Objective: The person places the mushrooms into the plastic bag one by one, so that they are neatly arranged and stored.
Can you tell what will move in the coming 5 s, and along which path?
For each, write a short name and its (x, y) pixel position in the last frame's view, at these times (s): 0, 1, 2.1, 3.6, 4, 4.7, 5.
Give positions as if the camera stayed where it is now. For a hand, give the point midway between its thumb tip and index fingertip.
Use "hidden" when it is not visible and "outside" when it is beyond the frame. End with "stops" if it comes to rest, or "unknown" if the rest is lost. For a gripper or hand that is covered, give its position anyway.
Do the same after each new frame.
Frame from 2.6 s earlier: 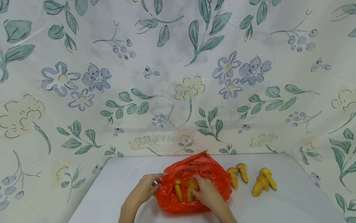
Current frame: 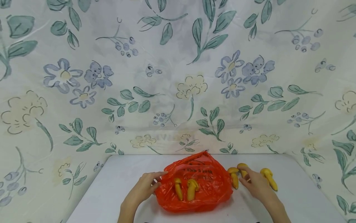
right hand: (230, 173) (246, 171) (254, 171) (261, 178) stops

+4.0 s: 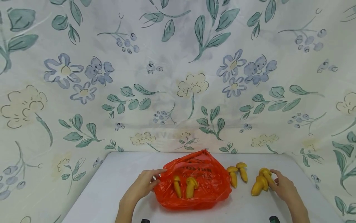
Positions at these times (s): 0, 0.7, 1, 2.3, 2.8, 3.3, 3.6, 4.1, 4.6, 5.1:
yellow mushroom with slender stem: (268, 177) (267, 177) (267, 177) (271, 172) (270, 170) (269, 168) (266, 167) (260, 167) (254, 167) (254, 167)
right hand: (260, 177) (259, 178) (259, 178) (263, 174) (262, 172) (260, 170) (257, 168) (251, 168) (245, 168) (245, 169)

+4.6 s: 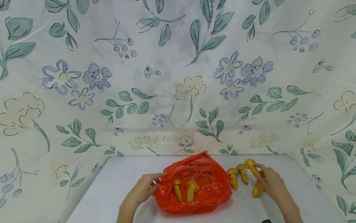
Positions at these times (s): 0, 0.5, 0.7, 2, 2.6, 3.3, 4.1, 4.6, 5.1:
yellow mushroom with slender stem: (253, 168) (253, 168) (252, 168) (240, 170) (237, 168) (224, 166) (216, 170) (212, 173) (209, 175)
right hand: (245, 170) (245, 171) (245, 170) (232, 172) (230, 172) (216, 168) (208, 173) (205, 176) (202, 178)

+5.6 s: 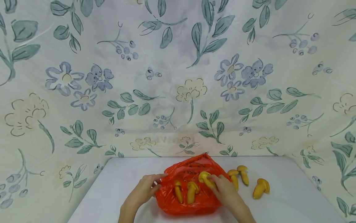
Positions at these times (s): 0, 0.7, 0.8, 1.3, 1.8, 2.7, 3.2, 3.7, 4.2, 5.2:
yellow mushroom with slender stem: (207, 180) (205, 185) (205, 185) (206, 186) (204, 186) (202, 189) stops
right hand: (199, 182) (197, 187) (197, 188) (197, 188) (195, 188) (192, 190) (195, 186) (196, 182) (203, 177) (229, 178)

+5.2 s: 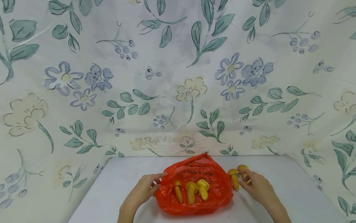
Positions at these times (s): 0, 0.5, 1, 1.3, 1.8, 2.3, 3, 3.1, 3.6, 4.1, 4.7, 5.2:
right hand: (230, 177) (236, 176) (244, 175) (245, 176) (248, 178) (248, 181) (251, 185) (251, 186) (250, 185) (250, 184) stops

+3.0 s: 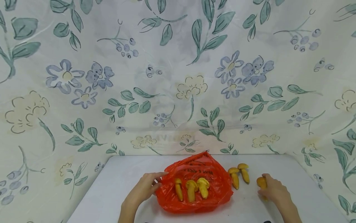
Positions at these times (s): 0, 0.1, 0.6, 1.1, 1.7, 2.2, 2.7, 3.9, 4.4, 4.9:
yellow mushroom with thick stem: (263, 186) (263, 186) (263, 186) (262, 186) (263, 185) (262, 183) (261, 181) (258, 176) (254, 176) (248, 176)
right hand: (251, 184) (251, 184) (250, 183) (250, 183) (250, 183) (250, 180) (249, 178) (244, 173) (240, 173) (235, 174)

